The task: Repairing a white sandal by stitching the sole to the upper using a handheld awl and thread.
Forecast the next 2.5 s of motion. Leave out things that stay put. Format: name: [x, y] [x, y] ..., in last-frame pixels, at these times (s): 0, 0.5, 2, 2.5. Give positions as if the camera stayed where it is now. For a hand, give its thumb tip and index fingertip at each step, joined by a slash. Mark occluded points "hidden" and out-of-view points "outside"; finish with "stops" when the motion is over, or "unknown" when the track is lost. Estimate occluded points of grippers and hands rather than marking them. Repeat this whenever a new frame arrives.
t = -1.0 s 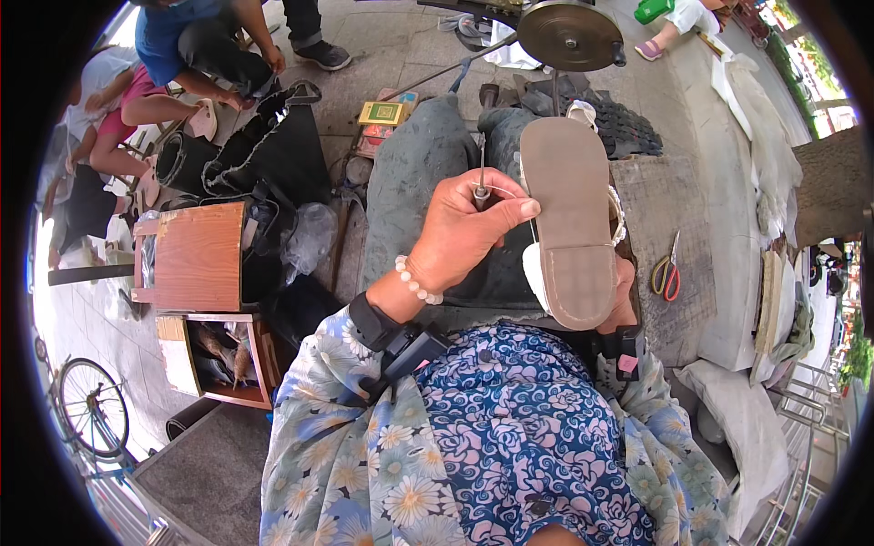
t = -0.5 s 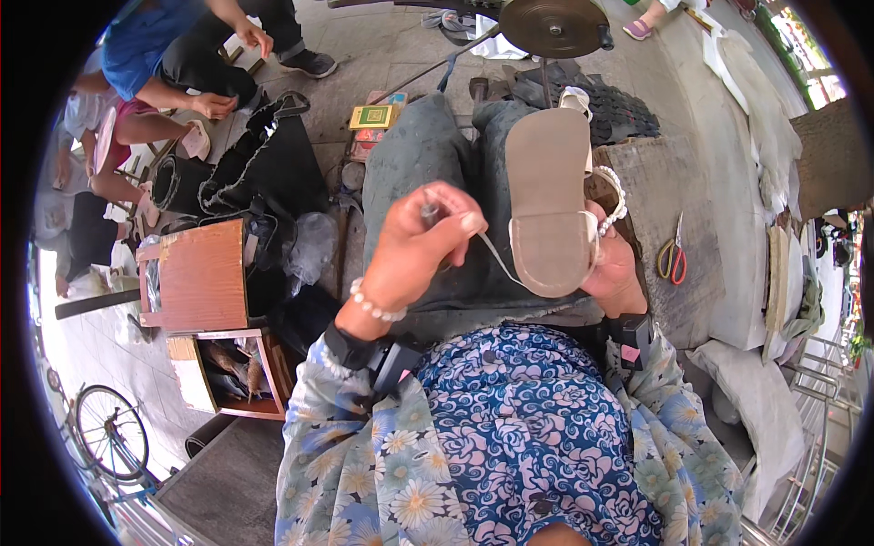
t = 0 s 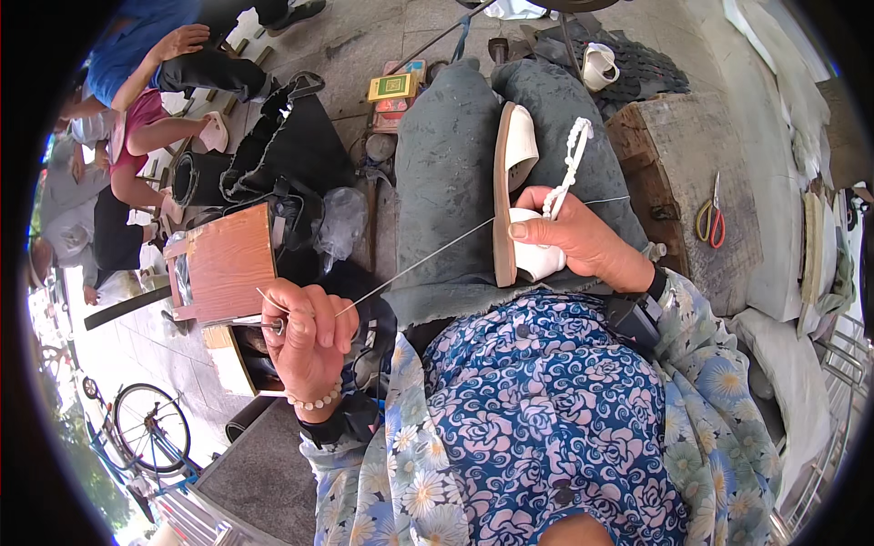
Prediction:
handheld stitching awl: [277, 324] [235, 300] [487, 271] [477, 266]
white stitching thread: [417, 265] [388, 253] [458, 226] [453, 212]
left hand: [295, 316]/[303, 319] [249, 276]/[257, 294] [455, 301]/[490, 262] [441, 299]/[480, 260]
right hand: [510, 238]/[511, 227] [503, 244]/[506, 231] [541, 257]/[544, 247] [531, 259]/[537, 245]

